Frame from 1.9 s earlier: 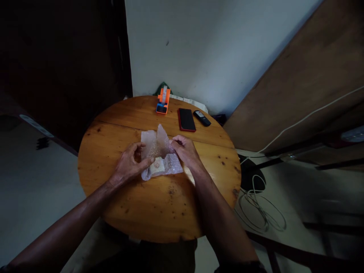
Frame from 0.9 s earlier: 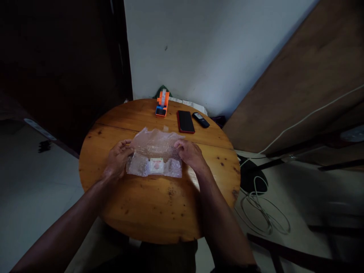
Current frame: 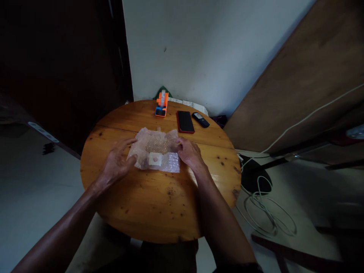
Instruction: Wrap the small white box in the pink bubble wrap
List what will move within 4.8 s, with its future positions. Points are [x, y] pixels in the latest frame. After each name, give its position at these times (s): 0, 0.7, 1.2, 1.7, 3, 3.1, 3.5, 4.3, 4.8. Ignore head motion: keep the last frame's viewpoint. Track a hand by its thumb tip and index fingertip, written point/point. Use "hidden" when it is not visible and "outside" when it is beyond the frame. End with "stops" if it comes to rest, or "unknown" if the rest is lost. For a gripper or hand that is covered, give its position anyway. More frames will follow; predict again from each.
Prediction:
small white box with red logo: [155, 160] [155, 160] [155, 159] [156, 160] [167, 154] [167, 154] [167, 154] [171, 151] [172, 151]
pink bubble wrap sheet: [155, 151] [153, 162] [156, 163] [156, 163] [152, 158] [152, 158] [152, 157] [154, 162] [154, 161]
left hand: [137, 154]/[137, 141] [142, 212]/[157, 204] [152, 171]/[153, 145] [154, 176]/[154, 150] [148, 176]/[152, 150] [148, 176]/[153, 151] [148, 175]/[152, 151] [163, 188]/[161, 166] [161, 182]/[159, 168]
right hand: [180, 148]/[175, 144] [179, 148]/[175, 147] [158, 162]/[155, 151] [157, 167]/[153, 157] [168, 161]/[165, 153] [167, 162]/[165, 153] [167, 162]/[164, 152] [172, 157]/[169, 149] [172, 157]/[169, 148]

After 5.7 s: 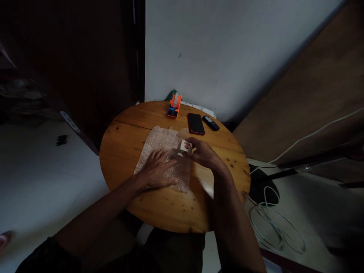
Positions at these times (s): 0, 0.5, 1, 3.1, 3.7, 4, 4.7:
small white box with red logo: [185, 148] [211, 159] [211, 159] [171, 150] [178, 145] [167, 154] [165, 153]
right hand: [186, 154]/[183, 145] [209, 161]/[211, 152] [147, 163]/[147, 159] [173, 151]/[174, 146] [175, 147]/[176, 142] [165, 160]/[164, 144] [169, 161]/[167, 150]

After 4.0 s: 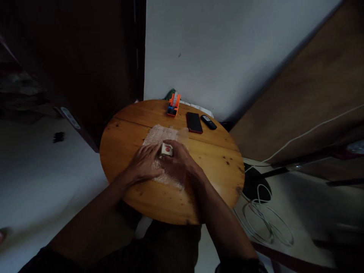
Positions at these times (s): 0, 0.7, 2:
left hand: [161, 170]/[161, 145] [161, 170]/[161, 144] [143, 177]/[150, 174]

